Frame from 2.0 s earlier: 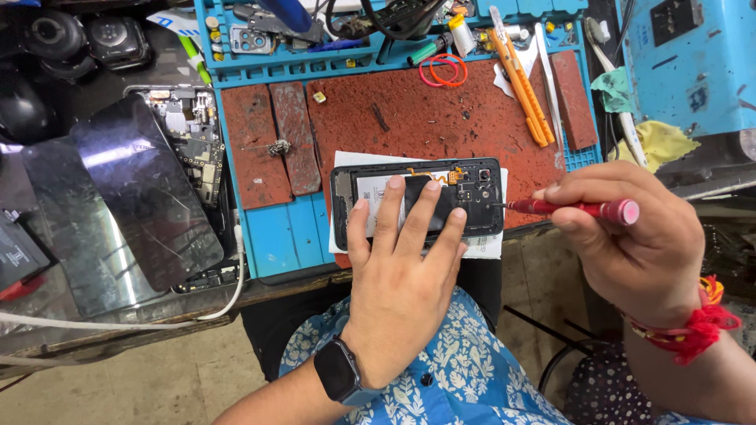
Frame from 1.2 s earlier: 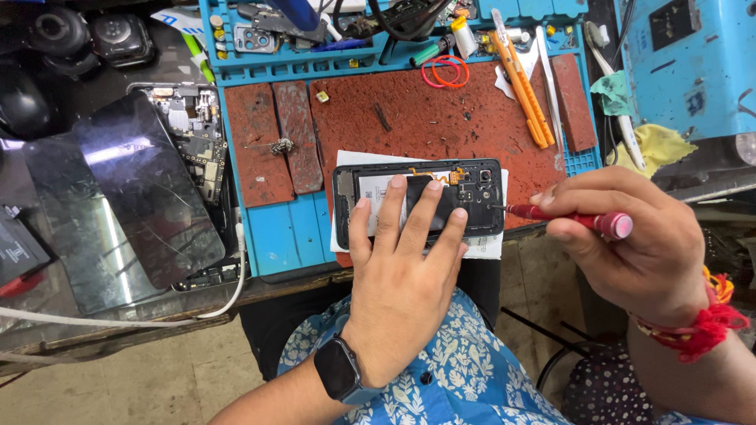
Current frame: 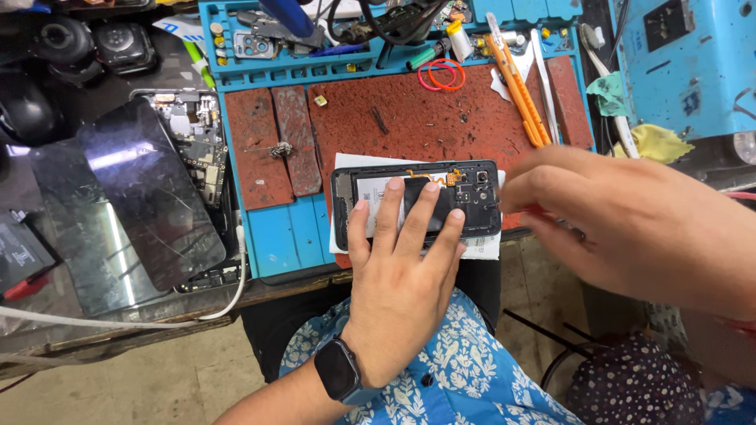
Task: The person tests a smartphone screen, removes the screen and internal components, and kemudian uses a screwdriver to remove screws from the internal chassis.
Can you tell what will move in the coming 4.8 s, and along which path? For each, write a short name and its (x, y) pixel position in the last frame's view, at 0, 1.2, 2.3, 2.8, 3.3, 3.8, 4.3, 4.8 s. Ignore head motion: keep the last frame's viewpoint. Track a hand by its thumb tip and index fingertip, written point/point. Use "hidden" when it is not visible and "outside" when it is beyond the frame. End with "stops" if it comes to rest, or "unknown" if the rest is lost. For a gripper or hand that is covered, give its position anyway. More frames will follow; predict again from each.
red precision screwdriver: (534, 209) (559, 68) (500, 108) (516, 106) (513, 96) (525, 128) (471, 193) (471, 218)
left hand: (458, 250)/(456, 216) (405, 259)/(368, 208) (381, 242)/(359, 200) (380, 243)/(360, 202) (375, 244)/(359, 203) (375, 242)/(363, 208) (384, 259)/(380, 241) (386, 256)/(381, 244)
right hand: (527, 229)/(514, 203) (538, 85)/(617, 12) (483, 122)/(533, 44) (503, 116)/(562, 46) (491, 112)/(548, 44) (510, 140)/(579, 57) (464, 201)/(513, 124) (454, 228)/(510, 171)

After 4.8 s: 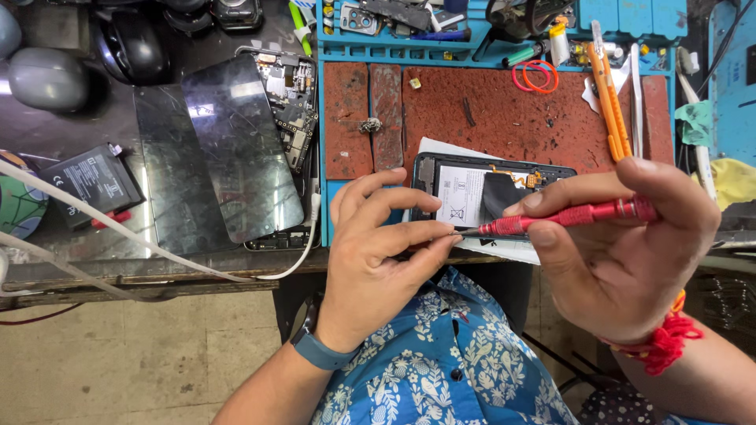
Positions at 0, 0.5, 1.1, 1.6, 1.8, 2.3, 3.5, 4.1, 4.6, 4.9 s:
red precision screwdriver: (565, 217) (563, 222) (547, 227) (540, 206) (541, 208) (547, 212) (501, 126) (672, 154) (665, 160) (659, 160)
left hand: (450, 244)/(449, 231) (450, 244)/(450, 231) (451, 242)/(441, 207) (446, 237)/(436, 210) (443, 234)/(439, 218) unknown
right hand: (537, 225)/(626, 175) (542, 231)/(618, 172) (529, 237)/(592, 179) (519, 218)/(592, 165) (520, 219)/(592, 167) (526, 224)/(593, 167) (485, 141)/(528, 75) (644, 171)/(739, 111) (634, 169)/(722, 121) (632, 175)/(714, 122)

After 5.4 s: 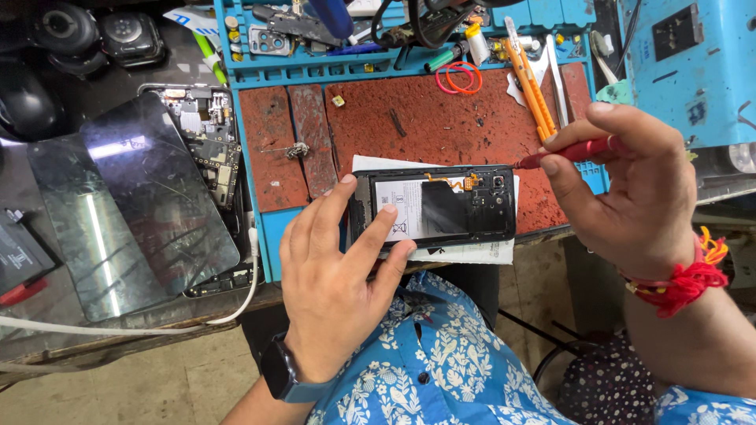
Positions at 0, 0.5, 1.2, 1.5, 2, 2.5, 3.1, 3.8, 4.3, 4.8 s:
red precision screwdriver: (569, 152) (527, 162) (552, 147) (558, 156) (548, 154) (560, 149) (550, 151) (652, 138) (565, 224) (570, 199)
opened smartphone chassis: (433, 207) (433, 206) (431, 207) (432, 206) (432, 205) (432, 204) (430, 204) (440, 204) (469, 196) (473, 195)
left hand: (407, 247)/(389, 208) (407, 247)/(389, 208) (407, 246)/(388, 207) (406, 246)/(389, 207) (406, 246)/(388, 207) (406, 246)/(388, 207) (404, 243)/(387, 207) (430, 243)/(415, 194) (455, 232)/(460, 154) (452, 243)/(457, 165)
right hand: (550, 161)/(597, 108) (539, 172)/(557, 145) (541, 167)/(554, 130) (548, 169)/(544, 146) (533, 176)/(543, 142) (526, 168)/(550, 140) (532, 171)/(546, 144) (630, 138)/(718, 66) (534, 234)/(544, 182) (537, 204)/(542, 167)

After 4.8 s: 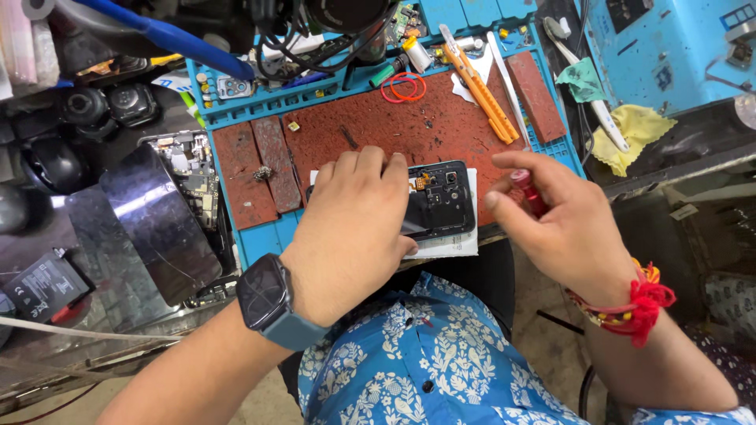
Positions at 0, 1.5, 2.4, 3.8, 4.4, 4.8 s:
red precision screwdriver: (528, 191) (531, 183) (553, 268) (539, 242) (536, 232) (548, 227)
opened smartphone chassis: (418, 201) (439, 196) (465, 269) (319, 236) (456, 167) (456, 167)
black phone screen with gold logo: hidden (439, 185) (431, 227) (423, 196) (423, 193) (428, 190)
left hand: (408, 248)/(397, 176) (416, 227)/(424, 178) (444, 288)/(423, 161) (437, 248)/(414, 132) (442, 233)/(415, 126) (440, 226)/(417, 116)
right hand: (494, 201)/(497, 164) (486, 189)/(498, 164) (508, 218)/(533, 226) (511, 217)/(494, 191) (502, 220)/(487, 199) (509, 220)/(505, 197)

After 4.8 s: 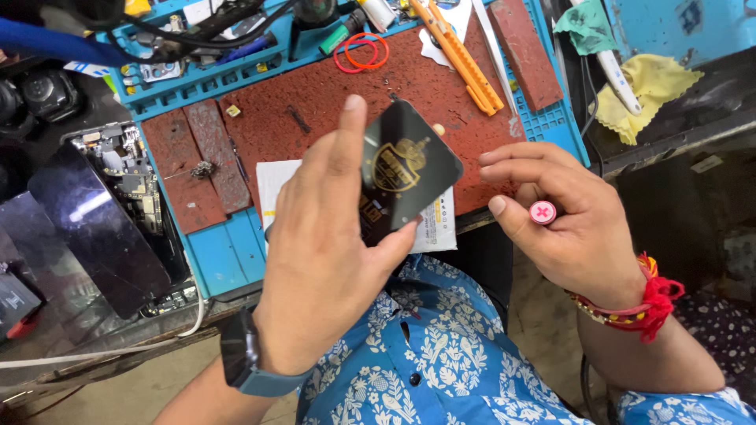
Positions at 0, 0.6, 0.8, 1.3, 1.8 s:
red precision screwdriver: (542, 213) (560, 242) (551, 246) (545, 248) (567, 236)
black phone screen with gold logo: (380, 187) (374, 182) (371, 182) (380, 175) (389, 173)
left hand: (406, 222)/(347, 97) (403, 227)/(304, 97) (398, 229)/(307, 95) (406, 222)/(319, 89) (411, 222)/(345, 96)
right hand: (495, 205)/(490, 178) (514, 231)/(505, 213) (508, 238)/(501, 223) (502, 240)/(494, 225) (516, 220)/(512, 198)

